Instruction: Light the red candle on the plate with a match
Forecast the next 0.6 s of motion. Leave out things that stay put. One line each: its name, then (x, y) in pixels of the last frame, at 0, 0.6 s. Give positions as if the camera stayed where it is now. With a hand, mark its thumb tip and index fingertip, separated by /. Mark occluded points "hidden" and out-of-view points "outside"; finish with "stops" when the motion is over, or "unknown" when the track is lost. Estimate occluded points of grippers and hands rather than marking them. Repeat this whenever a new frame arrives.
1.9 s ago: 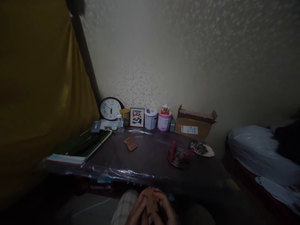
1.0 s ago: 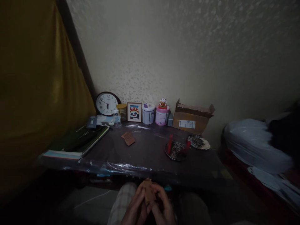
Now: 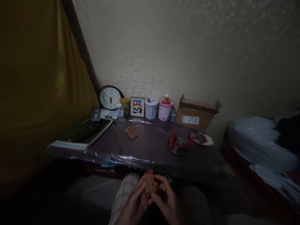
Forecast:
small brown matchbox: (150, 183) (152, 193)
left hand: (145, 180)/(151, 173) (149, 186)/(156, 182)
right hand: (154, 189)/(153, 177) (159, 179)/(159, 183)

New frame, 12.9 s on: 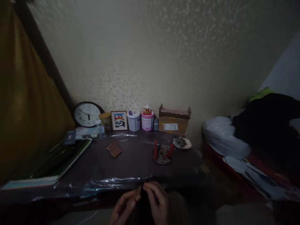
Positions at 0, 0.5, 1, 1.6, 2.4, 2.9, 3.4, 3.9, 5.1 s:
small brown matchbox: hidden (137, 191) (137, 191) (137, 191) (137, 191) (136, 191) (137, 190) (137, 183) (138, 184)

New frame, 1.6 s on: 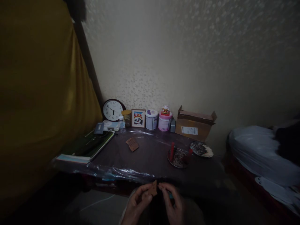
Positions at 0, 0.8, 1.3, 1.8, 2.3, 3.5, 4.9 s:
small brown matchbox: (153, 189) (153, 188) (152, 188) (153, 187) (154, 181) stops
wooden matchstick: (158, 186) (158, 185) (157, 185) (158, 185) (160, 180) (159, 179) (170, 172)
left hand: (150, 195)/(151, 187) (149, 192)/(150, 186) (150, 194)/(151, 186) (149, 191)/(150, 186) (151, 184)/(152, 180) stops
right hand: (164, 189)/(160, 188) (164, 190)/(160, 189) (164, 190)/(159, 189) (165, 189)/(160, 188) (166, 184)/(162, 183) (165, 185)/(161, 184) (174, 174)/(171, 175)

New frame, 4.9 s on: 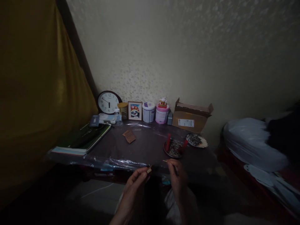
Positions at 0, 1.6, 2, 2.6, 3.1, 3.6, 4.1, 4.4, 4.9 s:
small brown matchbox: (149, 171) (143, 173) (143, 174) (144, 174) (145, 178) (146, 177) (145, 175) stops
wooden matchstick: (165, 161) hidden (172, 157) (172, 157) (172, 158) (173, 156) (175, 148) (176, 146) (175, 143)
left hand: (146, 172)/(147, 169) (139, 175)/(141, 171) (139, 176)/(140, 172) (139, 178)/(142, 170) (136, 181)/(144, 169) (138, 180)/(145, 171) (138, 178)/(143, 171) stops

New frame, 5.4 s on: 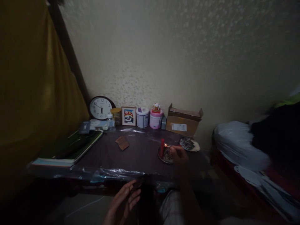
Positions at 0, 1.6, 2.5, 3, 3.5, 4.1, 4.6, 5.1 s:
wooden matchstick: (168, 146) (169, 139) (168, 138) stops
right hand: (171, 147)/(172, 148) (172, 139)/(171, 142) (170, 138)/(170, 140) stops

